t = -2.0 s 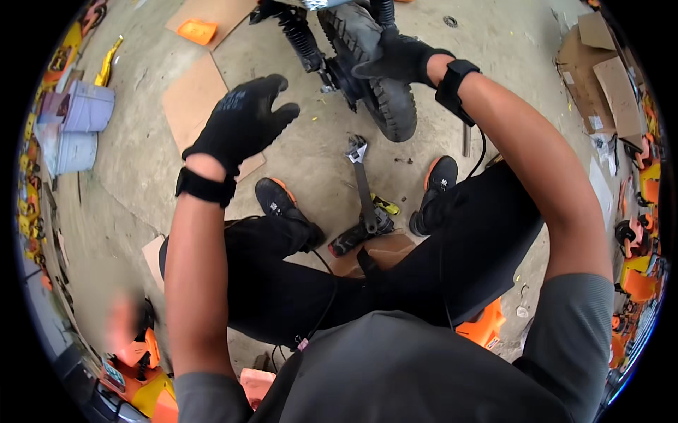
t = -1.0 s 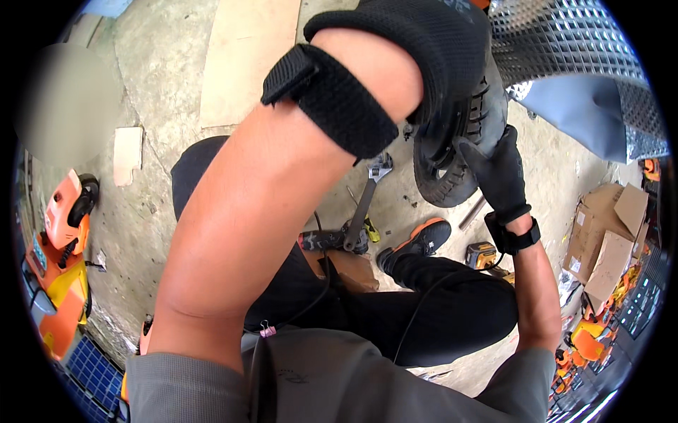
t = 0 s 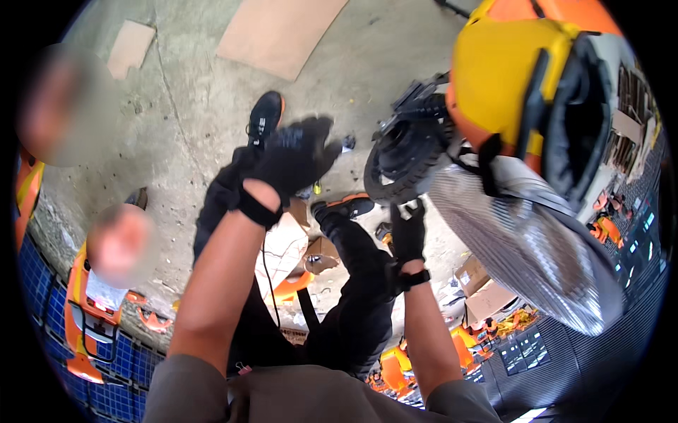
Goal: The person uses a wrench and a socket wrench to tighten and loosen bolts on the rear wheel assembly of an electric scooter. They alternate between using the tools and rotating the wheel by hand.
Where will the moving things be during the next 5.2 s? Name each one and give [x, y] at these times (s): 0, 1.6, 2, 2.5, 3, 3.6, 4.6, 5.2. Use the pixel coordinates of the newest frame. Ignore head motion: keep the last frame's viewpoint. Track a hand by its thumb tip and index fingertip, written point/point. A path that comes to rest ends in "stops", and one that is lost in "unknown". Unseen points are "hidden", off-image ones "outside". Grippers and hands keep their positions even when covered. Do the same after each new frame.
right hand: [392, 206]/[411, 197] [571, 274]/[551, 283] [566, 276]/[549, 291] [557, 272]/[541, 288] [558, 273]/[545, 285] unknown

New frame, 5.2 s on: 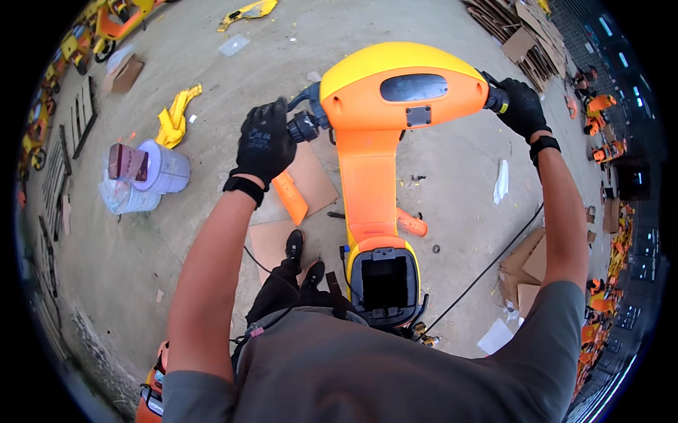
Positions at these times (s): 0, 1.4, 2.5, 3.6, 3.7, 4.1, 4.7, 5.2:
orange and yellow electric scooter: [371, 201] [370, 202] [370, 204] [367, 204] [368, 204] [386, 212] [392, 224] [373, 247]
left hand: [285, 134]/[283, 101] [289, 135]/[286, 102] [289, 133]/[286, 97] [289, 136]/[284, 107] [290, 132]/[287, 98] [289, 131]/[289, 104] [270, 135]/[265, 108] [247, 304]/[247, 300]
right hand: [498, 104]/[502, 90] [501, 101]/[498, 72] [502, 103]/[501, 83] [499, 100]/[499, 71] [502, 99]/[505, 69] [381, 250]/[386, 239] [434, 384]/[434, 376] [353, 393]/[349, 393]

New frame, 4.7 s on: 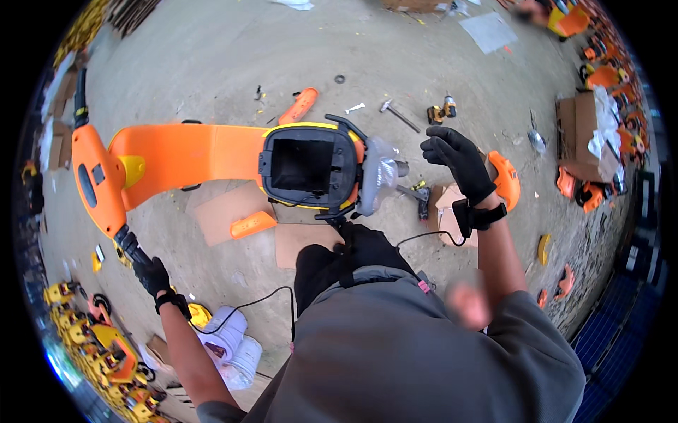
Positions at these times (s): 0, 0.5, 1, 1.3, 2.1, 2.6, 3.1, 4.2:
orange and yellow electric scooter: [233, 157] [372, 151] stops
left hand: [153, 257]/[137, 259] [303, 305]/[303, 303] [359, 330]/[360, 330] [374, 304]/[373, 303] [384, 221]/[383, 221] [391, 214]/[384, 216] [385, 206]/[381, 209] [412, 189]/[408, 187]
right hand: [436, 139]/[429, 135] [468, 225]/[467, 230] [470, 179]/[463, 175] [444, 192]/[436, 188] [414, 187]/[414, 185] [396, 187]/[394, 178] [390, 184]/[388, 183] [388, 182]/[389, 184]

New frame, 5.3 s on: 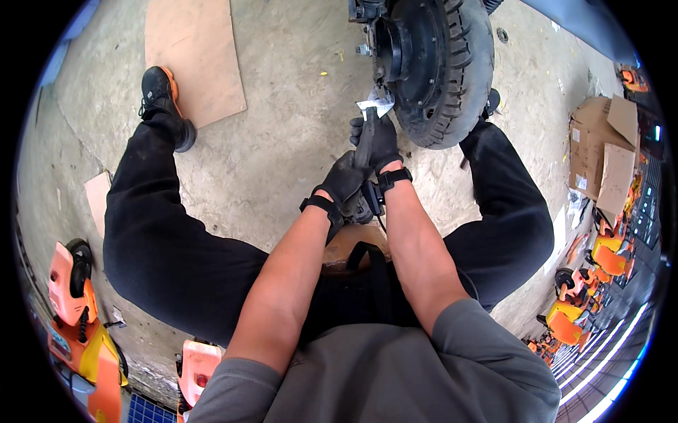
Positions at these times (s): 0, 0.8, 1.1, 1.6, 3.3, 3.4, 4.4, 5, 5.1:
large adjustable wrench: [367, 137] [373, 132] [377, 129] [379, 128] [391, 145] [394, 149] [399, 142] [386, 144] [385, 147]
left hand: [371, 168]/[369, 163] [373, 168]/[373, 160] [375, 168]/[379, 163] [378, 167]/[376, 157] [407, 168]/[399, 164] [409, 168]/[401, 164] [389, 134]/[387, 132] [380, 131]/[369, 133] [379, 131]/[369, 135]
right hand: [371, 108]/[363, 114] [376, 104]/[366, 110] [379, 100]/[364, 112] [359, 119]/[377, 120] [404, 162]/[404, 159] [408, 164]/[407, 161] [373, 176]/[368, 176] [364, 172]/[373, 173] [364, 175]/[370, 178]

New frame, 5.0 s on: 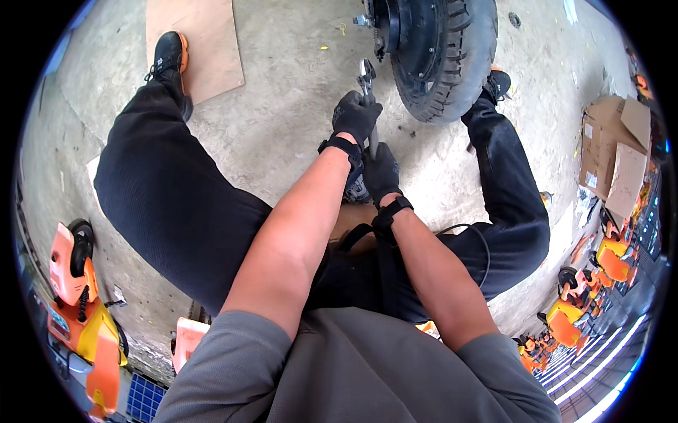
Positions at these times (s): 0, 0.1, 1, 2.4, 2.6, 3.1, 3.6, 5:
large adjustable wrench: [371, 110] [372, 113] [387, 109] [378, 120] [377, 121] [370, 119] [362, 120] [381, 115]
left hand: [380, 107]/[368, 110] [379, 108]/[369, 112] [392, 101]/[389, 104] [376, 99]/[386, 97] [378, 99]/[387, 98] [371, 98]/[381, 96] [366, 96]/[373, 94] [387, 98]/[386, 98]
right hand: [362, 150]/[372, 151] [363, 153]/[369, 156] [378, 155]/[375, 155] [367, 158]/[379, 154] [368, 159]/[378, 154] [350, 155]/[364, 154] [358, 143]/[350, 148] [370, 139]/[372, 150]

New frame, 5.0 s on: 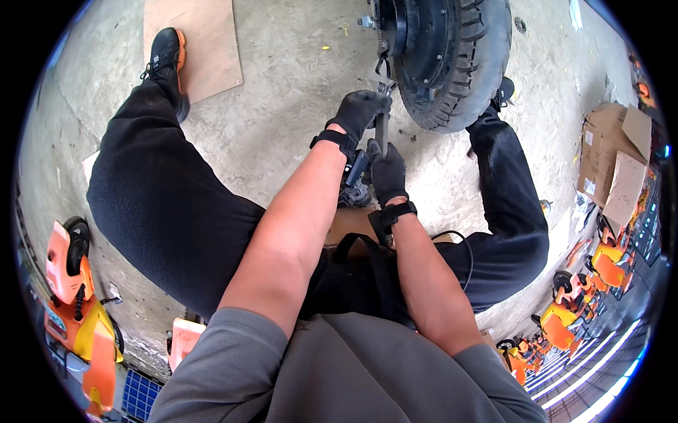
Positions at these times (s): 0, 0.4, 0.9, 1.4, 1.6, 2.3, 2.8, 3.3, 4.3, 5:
large adjustable wrench: [382, 118] [390, 125] [398, 114] [386, 119] [377, 119] [385, 124] [391, 116] [390, 123] [379, 109] [346, 125]
left hand: [389, 101]/[388, 101] [396, 101]/[395, 101] [403, 103]/[396, 102] [391, 103]/[391, 102] [386, 103]/[380, 100] [386, 91]/[388, 96] [400, 98]/[385, 96] [393, 94]/[395, 93] [385, 91]/[371, 94] [355, 107]/[349, 113]
right hand: [371, 142]/[372, 153] [382, 143]/[379, 154] [395, 142]/[404, 140] [372, 143]/[365, 143] [363, 146]/[357, 145] [372, 148]/[364, 143] [384, 142]/[400, 139] [381, 146]/[376, 140] [370, 136]/[376, 137] [366, 126]/[367, 128]

